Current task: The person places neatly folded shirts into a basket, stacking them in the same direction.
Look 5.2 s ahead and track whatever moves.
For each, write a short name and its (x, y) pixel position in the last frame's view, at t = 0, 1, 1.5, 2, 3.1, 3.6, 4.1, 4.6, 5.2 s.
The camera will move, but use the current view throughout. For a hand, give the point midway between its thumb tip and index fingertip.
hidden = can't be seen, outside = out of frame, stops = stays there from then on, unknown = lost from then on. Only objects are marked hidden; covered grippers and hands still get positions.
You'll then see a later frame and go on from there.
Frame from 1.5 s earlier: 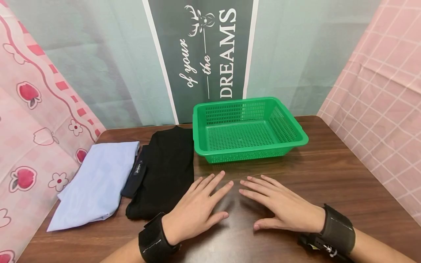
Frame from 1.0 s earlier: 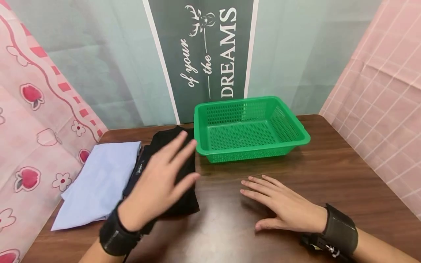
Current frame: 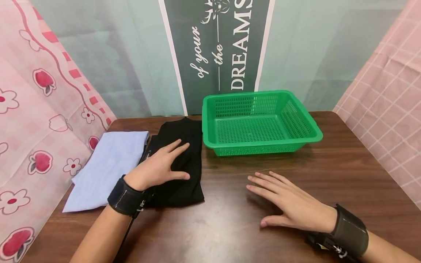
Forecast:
black folded shirt: (175, 162) (175, 162) (181, 162) (178, 165) (175, 177) (170, 180) (166, 182) (166, 182) (167, 186)
right hand: (259, 208) (259, 206) (262, 206) (258, 206) (256, 208) (213, 190) (181, 143) (183, 142) (182, 147)

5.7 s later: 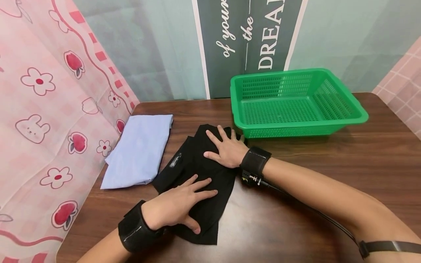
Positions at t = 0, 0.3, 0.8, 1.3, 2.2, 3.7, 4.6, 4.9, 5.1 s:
black folded shirt: (201, 180) (200, 187) (208, 191) (223, 192) (250, 187) (273, 185) (288, 185) (292, 185) (293, 185)
left hand: (213, 215) (210, 223) (207, 231) (205, 226) (217, 202) (239, 196) (254, 195) (258, 195) (260, 195)
right hand: (209, 143) (216, 153) (232, 167) (256, 179) (286, 191) (311, 196) (331, 198) (335, 199) (336, 199)

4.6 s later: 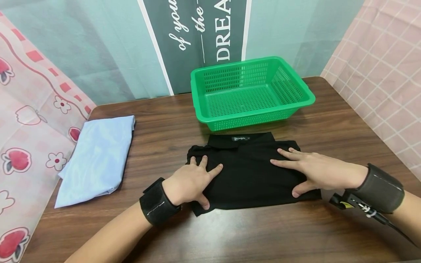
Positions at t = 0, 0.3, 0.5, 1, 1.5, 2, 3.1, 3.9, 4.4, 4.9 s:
black folded shirt: (249, 174) (253, 173) (254, 173) (252, 174) (244, 171) (241, 170) stops
left hand: (219, 188) (223, 187) (225, 186) (223, 187) (214, 186) (211, 185) stops
right hand: (287, 180) (291, 180) (292, 180) (290, 181) (281, 178) (276, 176) stops

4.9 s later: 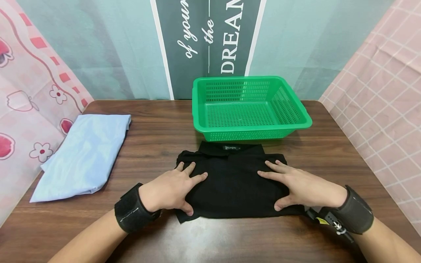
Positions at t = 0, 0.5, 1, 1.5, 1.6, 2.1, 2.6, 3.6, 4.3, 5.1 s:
left hand: (203, 195) (204, 195) (205, 162) (204, 166) (204, 167) (203, 173) (204, 174) (203, 175) (196, 187) (197, 182)
right hand: (270, 193) (271, 190) (270, 156) (270, 160) (270, 160) (271, 166) (274, 172) (271, 175) (271, 180) (270, 176)

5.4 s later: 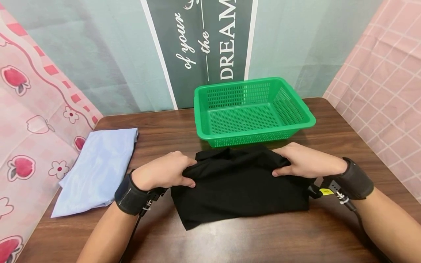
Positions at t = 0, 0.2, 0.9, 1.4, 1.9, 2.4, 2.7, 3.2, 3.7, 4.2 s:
black folded shirt: (237, 184) (237, 182) (237, 176) (238, 174) (238, 173) (237, 169) (236, 167) (238, 151) (247, 126) (259, 106)
left hand: (198, 182) (196, 181) (191, 182) (191, 182) (190, 183) (189, 179) (187, 176) (185, 160) (195, 135) (204, 114)
right hand: (274, 174) (276, 172) (288, 169) (292, 165) (296, 164) (294, 162) (293, 161) (295, 146) (310, 123) (320, 99)

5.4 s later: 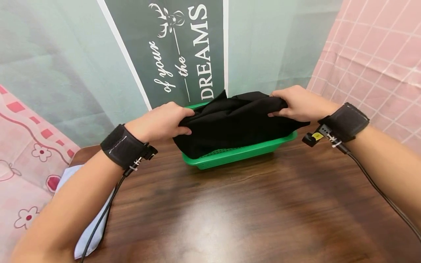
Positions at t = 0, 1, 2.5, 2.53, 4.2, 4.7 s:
black folded shirt: (234, 123) (226, 145) (216, 173) (215, 173) (217, 167) (215, 169)
left hand: (193, 130) (182, 150) (164, 176) (165, 175) (178, 173) (182, 177)
right hand: (277, 110) (274, 138) (262, 166) (261, 165) (250, 157) (246, 160)

